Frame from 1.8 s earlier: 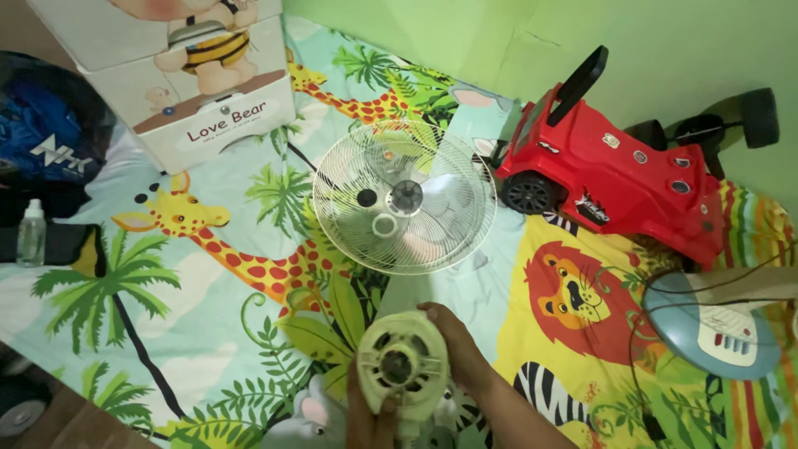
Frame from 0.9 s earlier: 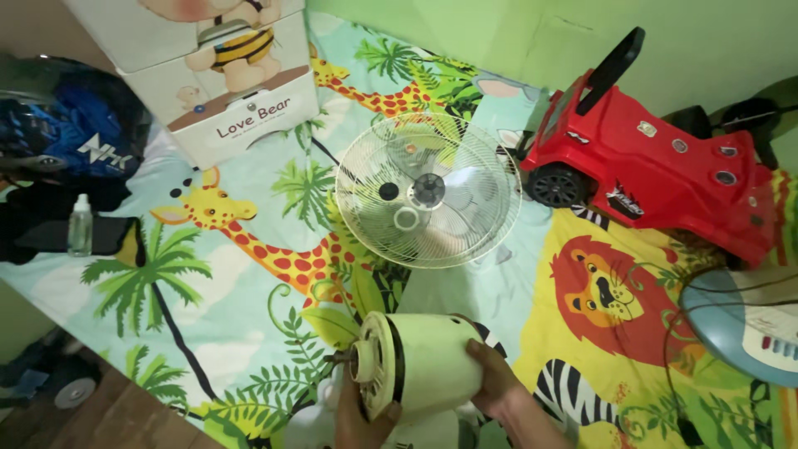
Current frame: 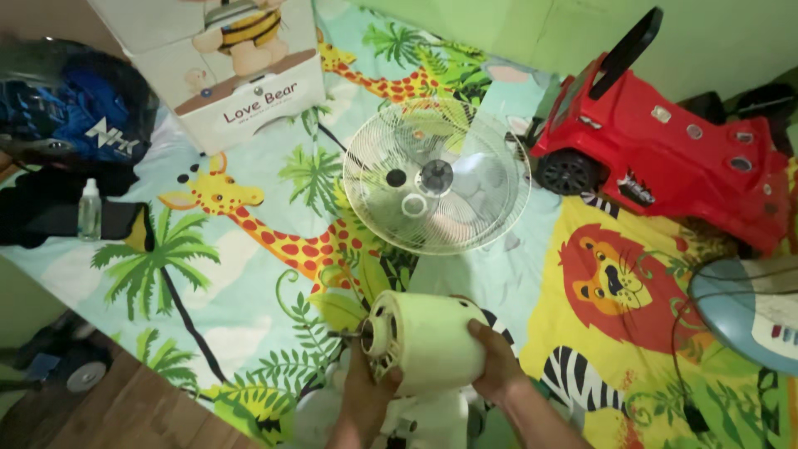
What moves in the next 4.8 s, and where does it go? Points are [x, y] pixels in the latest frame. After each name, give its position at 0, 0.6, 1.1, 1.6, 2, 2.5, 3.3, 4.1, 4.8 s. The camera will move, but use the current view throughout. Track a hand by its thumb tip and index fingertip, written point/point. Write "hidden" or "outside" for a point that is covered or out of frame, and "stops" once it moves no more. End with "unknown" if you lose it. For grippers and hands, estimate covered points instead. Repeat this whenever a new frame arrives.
cream fan motor head on its stand: [421, 342] [418, 257] [429, 308] [460, 352] [462, 349] [463, 352] [467, 358] stops
left hand: [400, 369]/[370, 321] [429, 287]/[378, 246] [435, 340]/[385, 294] [425, 351]/[423, 319] [420, 343]/[419, 319] [426, 369]/[424, 350] [432, 367]/[429, 357] [437, 362]/[435, 345] [435, 366]/[435, 357]
right hand: [474, 327]/[455, 311] [452, 253]/[472, 249] [455, 309]/[460, 270] [502, 350]/[470, 305] [501, 342]/[471, 305] [503, 346]/[473, 308] [505, 353]/[476, 341] [501, 345]/[483, 312] [503, 346]/[486, 314]

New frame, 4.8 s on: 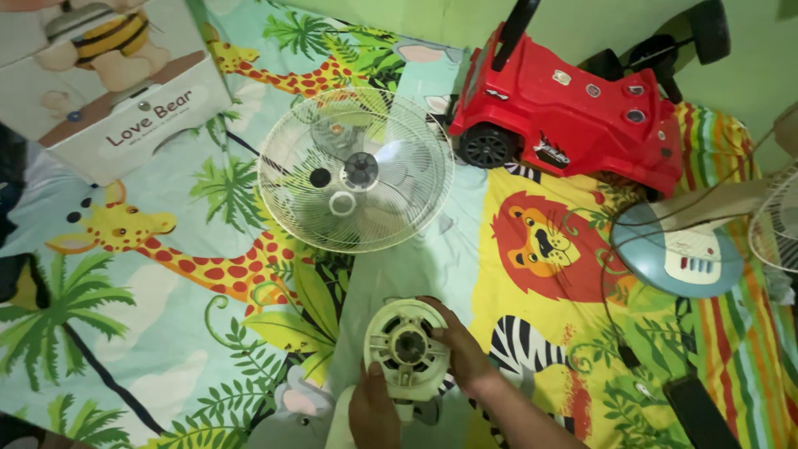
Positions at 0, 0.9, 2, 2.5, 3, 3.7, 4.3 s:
cream fan motor head on its stand: [408, 347] [409, 348] [396, 351] [388, 347] [318, 334] [52, 423] [81, 418]
left hand: [375, 366]/[376, 354] [381, 368]/[377, 362] [364, 374]/[377, 376] [362, 370]/[372, 389] [284, 364]/[310, 380] outside/[68, 445] outside
right hand: [437, 334]/[420, 303] [441, 334]/[423, 305] [528, 337]/[525, 329] [540, 417]/[560, 391] [507, 407]/[527, 373] outside/[304, 402] [294, 351]/[291, 340]

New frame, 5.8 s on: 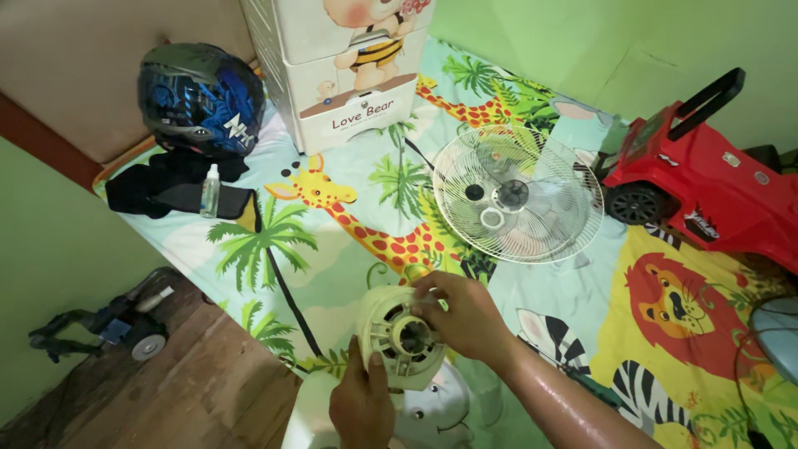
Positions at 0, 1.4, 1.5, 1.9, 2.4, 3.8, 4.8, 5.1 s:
cream fan motor head on its stand: [401, 335] [392, 330] [395, 329] [398, 325] [399, 324] [404, 323] [389, 309] [389, 308]
left hand: [377, 353]/[354, 339] [371, 347]/[349, 341] [371, 342]/[350, 336] [377, 335]/[358, 330] [382, 335]/[360, 326] [383, 330]/[360, 323] [363, 327]/[348, 324] [364, 325]/[351, 321]
right hand: [417, 308]/[418, 297] [446, 324]/[447, 312] [446, 296]/[444, 294] [392, 286]/[396, 283] [392, 310]/[389, 303] [394, 308]/[403, 290] [446, 338]/[439, 326] [434, 361]/[425, 343]

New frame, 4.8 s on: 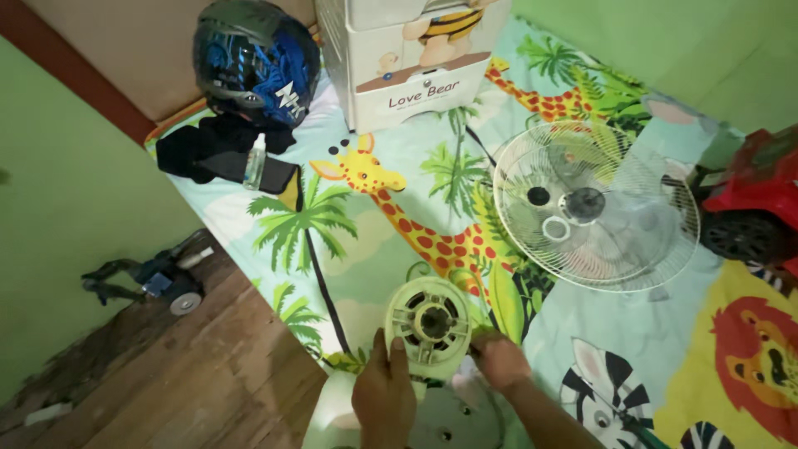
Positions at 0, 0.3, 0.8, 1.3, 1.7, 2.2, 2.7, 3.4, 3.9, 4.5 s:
cream fan motor head on its stand: [428, 324] [428, 323] [429, 324] [441, 332] [443, 335] [444, 333] [438, 333] [445, 340] [441, 321] [438, 314]
green-handled screwdriver: [636, 427] [636, 427] [636, 427] [636, 427] [636, 427] [636, 427] [636, 427] [617, 393] [543, 364] [548, 373]
left hand: [397, 341]/[380, 331] [399, 340]/[384, 329] [399, 342]/[389, 328] [410, 348]/[402, 331] [414, 351]/[401, 335] [418, 349]/[401, 332] [414, 349]/[401, 331] [417, 354]/[403, 336] [417, 335]/[394, 323] [412, 329]/[394, 315]
right hand: [481, 355]/[475, 340] [466, 379]/[458, 358] [479, 361]/[478, 358] [476, 333]/[472, 326] [473, 334]/[480, 313] [471, 330]/[471, 308] [508, 331]/[507, 314] [606, 404]/[614, 392] [563, 381]/[544, 341] [573, 379]/[560, 358]

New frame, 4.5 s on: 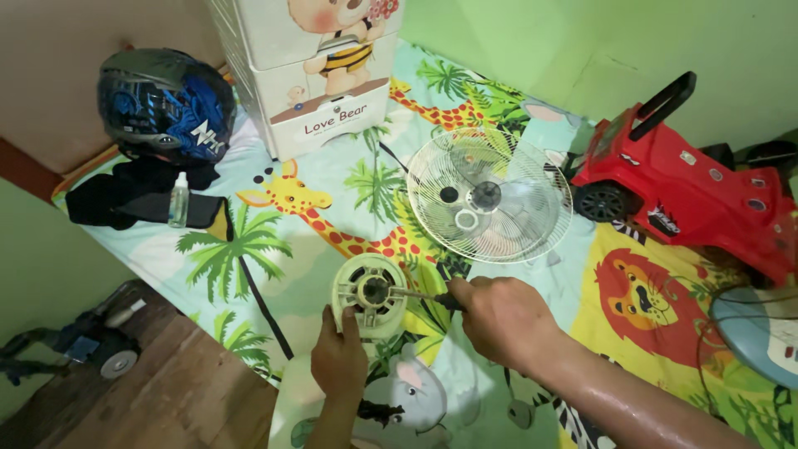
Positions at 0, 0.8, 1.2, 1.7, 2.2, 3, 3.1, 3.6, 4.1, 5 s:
cream fan motor head on its stand: [370, 294] [388, 300] [402, 304] [409, 305] [406, 308] [407, 319] [409, 320] [407, 319] [405, 317] [427, 348]
green-handled screwdriver: [443, 299] [486, 336] [514, 346] [523, 346] [508, 337] [507, 351] [530, 366] [502, 349] [521, 364] [521, 360]
left hand: [347, 310]/[332, 305] [365, 317]/[343, 307] [383, 321]/[356, 312] [390, 322]/[360, 315] [390, 326]/[360, 316] [389, 339]/[363, 325] [391, 340]/[362, 328] [386, 338]/[364, 325] [384, 335]/[366, 324] [410, 358]/[384, 350]
right hand: [476, 313]/[465, 300] [512, 339]/[497, 320] [533, 334]/[510, 323] [545, 341]/[528, 327] [527, 326]/[511, 317] [513, 325]/[532, 295] [519, 339]/[523, 291] [510, 327]/[549, 299] [490, 324]/[501, 286] [488, 356]/[514, 327]

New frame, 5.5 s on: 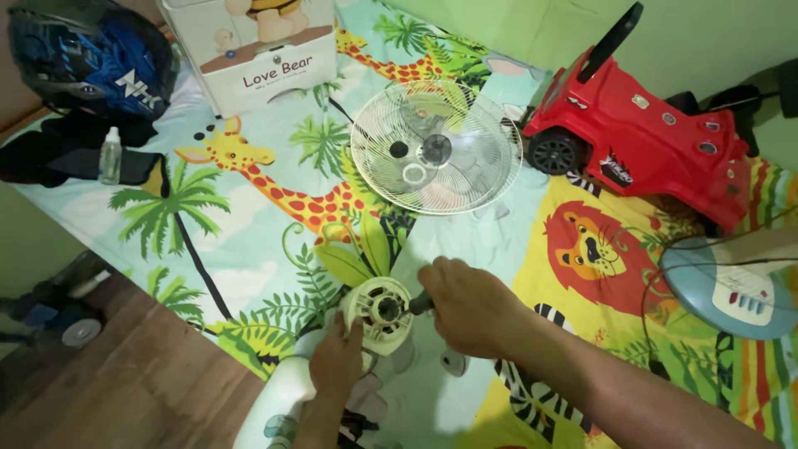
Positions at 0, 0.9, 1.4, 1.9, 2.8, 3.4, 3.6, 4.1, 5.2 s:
cream fan motor head on its stand: [379, 314] [379, 322] [379, 322] [379, 325] [370, 330] stops
green-handled screwdriver: [419, 306] [435, 317] [436, 315] [433, 321] [431, 330] [428, 324] [426, 331] [415, 316] [425, 301]
left hand: [359, 322]/[341, 315] [358, 326]/[343, 315] [357, 326]/[346, 313] [360, 334]/[342, 319] [351, 344]/[332, 334] [348, 348]/[330, 337] [347, 346]/[330, 335] [349, 340]/[331, 330] [342, 344]/[331, 334]
right hand: [419, 313]/[432, 284] [432, 320]/[462, 304] [445, 326]/[452, 292] [439, 335]/[466, 319] [439, 353]/[453, 318] [435, 341]/[448, 303] [447, 352]/[463, 330] [423, 329]/[451, 316] [442, 309]/[440, 289]

